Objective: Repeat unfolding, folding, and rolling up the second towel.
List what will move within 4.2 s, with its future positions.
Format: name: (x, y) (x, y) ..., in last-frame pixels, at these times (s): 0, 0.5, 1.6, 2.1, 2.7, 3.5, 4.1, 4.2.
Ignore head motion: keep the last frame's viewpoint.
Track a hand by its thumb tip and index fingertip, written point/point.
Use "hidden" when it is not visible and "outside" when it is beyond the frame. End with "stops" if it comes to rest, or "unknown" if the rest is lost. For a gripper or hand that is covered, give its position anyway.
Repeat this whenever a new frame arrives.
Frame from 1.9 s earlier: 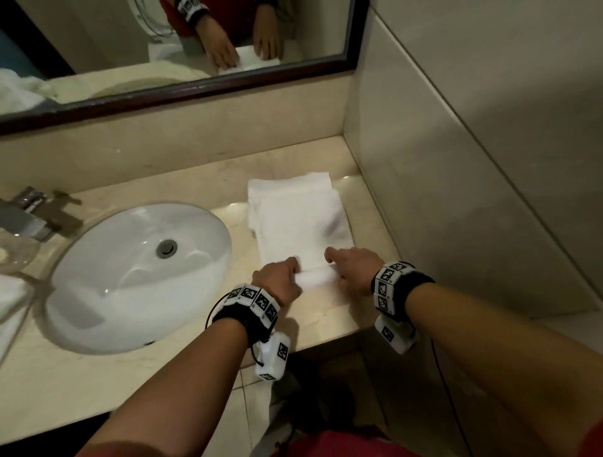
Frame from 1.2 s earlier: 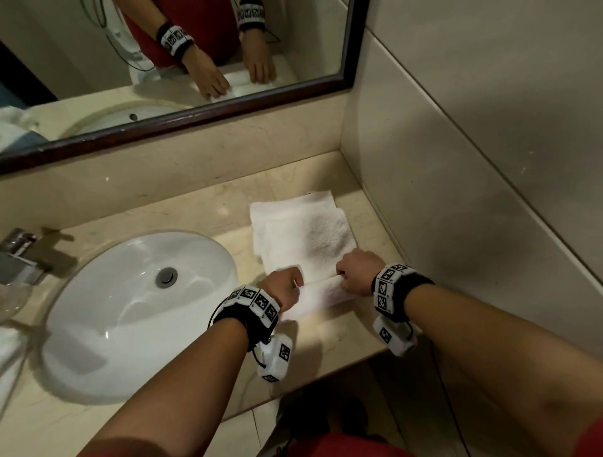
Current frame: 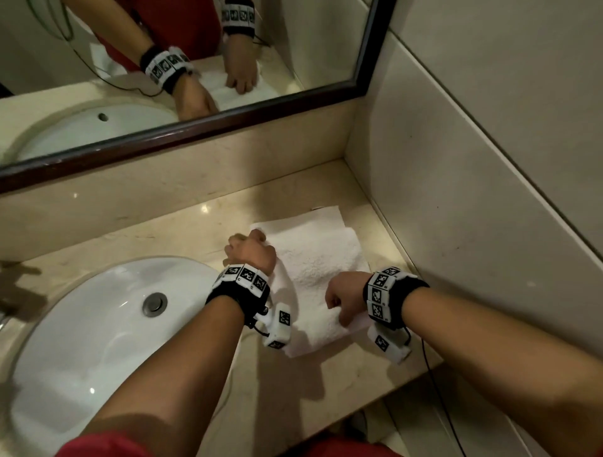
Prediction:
white towel with red flower logo: (311, 273) (305, 265) (309, 278) (323, 299) (323, 302) (328, 305) (325, 298) (322, 297)
left hand: (262, 248)/(263, 239) (250, 222)/(257, 213) (301, 303)/(307, 294) (353, 386)/(343, 368) (342, 381)/(341, 358) (347, 407)/(349, 368) (344, 390)/(345, 361) (340, 391)/(342, 358)
right hand: (342, 323)/(331, 308) (342, 321)/(331, 304) (357, 357)/(350, 348) (369, 372)/(356, 353) (376, 366)/(357, 356) (394, 384)/(379, 371) (381, 373)/(358, 350) (377, 364)/(355, 345)

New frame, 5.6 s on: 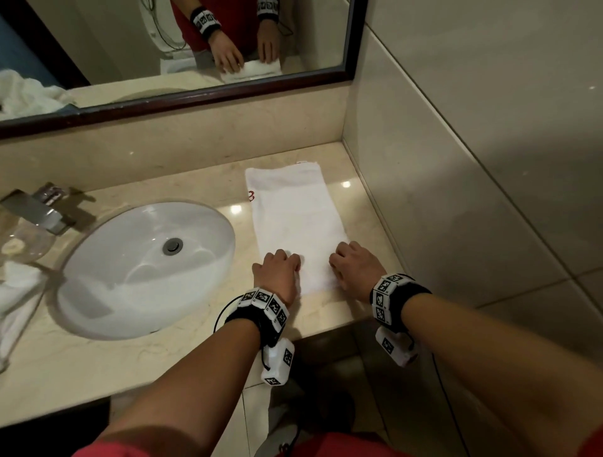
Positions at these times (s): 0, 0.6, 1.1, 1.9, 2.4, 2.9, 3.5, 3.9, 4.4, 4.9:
white towel with red flower logo: (297, 227) (297, 227) (299, 235) (294, 223) (293, 227) (302, 249) (305, 249) (303, 249) (303, 244) (304, 244)
left hand: (291, 275)/(297, 265) (298, 289)/(301, 263) (305, 301)/(306, 269) (286, 266)/(288, 254) (282, 262)/(285, 254) (286, 282)/(294, 274) (292, 305)/(300, 272) (309, 308)/(304, 272) (296, 279)/(298, 264) (283, 259)/(288, 251)
right hand: (344, 279)/(341, 272) (352, 291)/(334, 269) (345, 291)/(329, 268) (325, 259)/(326, 244) (324, 252)/(322, 247) (335, 276)/(329, 262) (341, 286)/(335, 270) (345, 294)/(329, 270) (325, 278)/(323, 253) (325, 253)/(325, 246)

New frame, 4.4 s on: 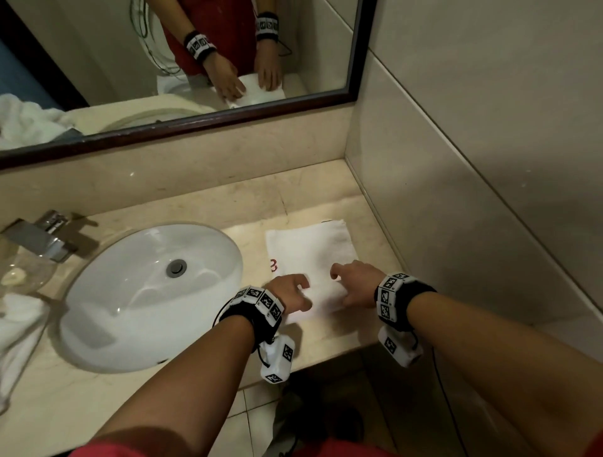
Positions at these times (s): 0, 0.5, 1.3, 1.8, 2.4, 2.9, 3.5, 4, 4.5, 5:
white towel with red flower logo: (314, 268) (314, 267) (320, 264) (327, 282) (323, 283) (319, 279) (319, 278) (316, 271) (308, 264) (308, 264)
left hand: (308, 304)/(309, 288) (294, 283)/(297, 274) (314, 306)/(308, 274) (323, 322)/(318, 285) (311, 313)/(317, 288) (305, 280)/(297, 280) (308, 302)/(301, 276) (299, 276)/(291, 263) (293, 256)/(287, 254) (291, 257)/(289, 254)
right hand: (337, 302)/(333, 276) (335, 276)/(334, 268) (358, 294)/(345, 280) (370, 311)/(343, 286) (358, 303)/(337, 280) (340, 282)/(333, 262) (342, 280)/(339, 263) (351, 273)/(343, 263) (331, 276)/(317, 241) (336, 271)/(316, 242)

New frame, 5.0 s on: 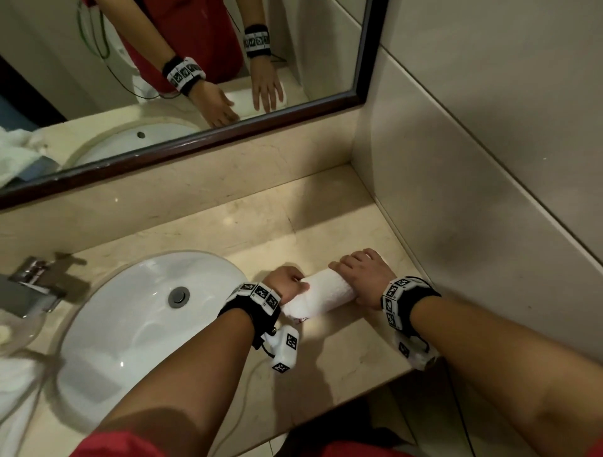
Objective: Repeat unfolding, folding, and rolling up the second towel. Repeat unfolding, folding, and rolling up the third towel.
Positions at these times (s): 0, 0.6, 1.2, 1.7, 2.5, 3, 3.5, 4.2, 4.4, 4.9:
white towel with red flower logo: (325, 290) (340, 277) (296, 279) outside outside outside outside outside outside outside
left hand: (306, 284)/(302, 279) (309, 248)/(305, 250) (319, 296)/(301, 294) outside/(76, 437) outside outside outside outside outside outside
right hand: (357, 297)/(332, 265) (342, 285)/(343, 269) (287, 278)/(284, 292) (79, 443)/(93, 454) outside outside outside outside outside outside

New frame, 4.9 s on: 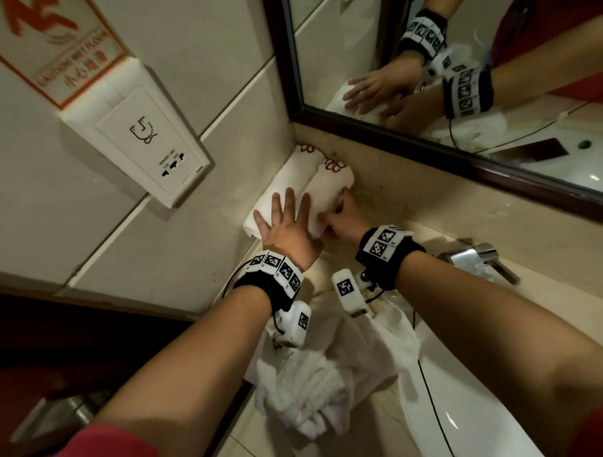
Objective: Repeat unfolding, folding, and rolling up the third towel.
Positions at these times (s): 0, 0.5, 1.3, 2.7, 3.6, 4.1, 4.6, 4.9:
white towel with red flower logo: (324, 191) (312, 219) (312, 219) (312, 219) (312, 219) (312, 219) hidden hidden
white towel with red flower logo: (328, 372) (328, 372) (307, 370) (297, 409) outside hidden hidden hidden
left hand: (322, 238)/(306, 194) (323, 274)/(321, 247) (266, 376)/(253, 348) (304, 399)/(286, 297) unknown
right hand: (312, 217)/(332, 190) (340, 259)/(357, 230) (321, 358)/(321, 326) (324, 319)/(327, 334) outside unknown

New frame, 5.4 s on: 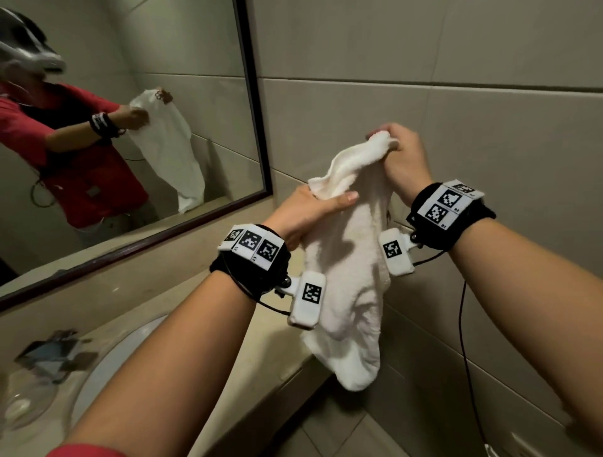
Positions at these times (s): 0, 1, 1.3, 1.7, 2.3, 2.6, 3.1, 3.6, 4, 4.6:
white towel with red flower logo: (349, 259) (335, 297) (313, 297) (281, 315) (287, 301) (291, 288) (287, 292) (283, 288) (285, 294) (285, 297)
left hand: (357, 200)/(351, 193) (322, 246)/(323, 242) (287, 256)/(282, 254) (249, 264)/(249, 262) (232, 256)/(229, 259) (224, 263)/(220, 267) (212, 273)/(213, 275) (211, 269)/(216, 272) (206, 272)/(210, 280) (228, 269)/(221, 264)
right hand: (381, 149)/(367, 141) (343, 225)/(341, 220) (326, 232)/(325, 227) (329, 229)/(328, 231) (301, 224)/(297, 226) (285, 221)/(281, 224) (274, 240)/(269, 240) (265, 237)/(260, 237) (272, 253)/(270, 251) (275, 258)/(275, 251)

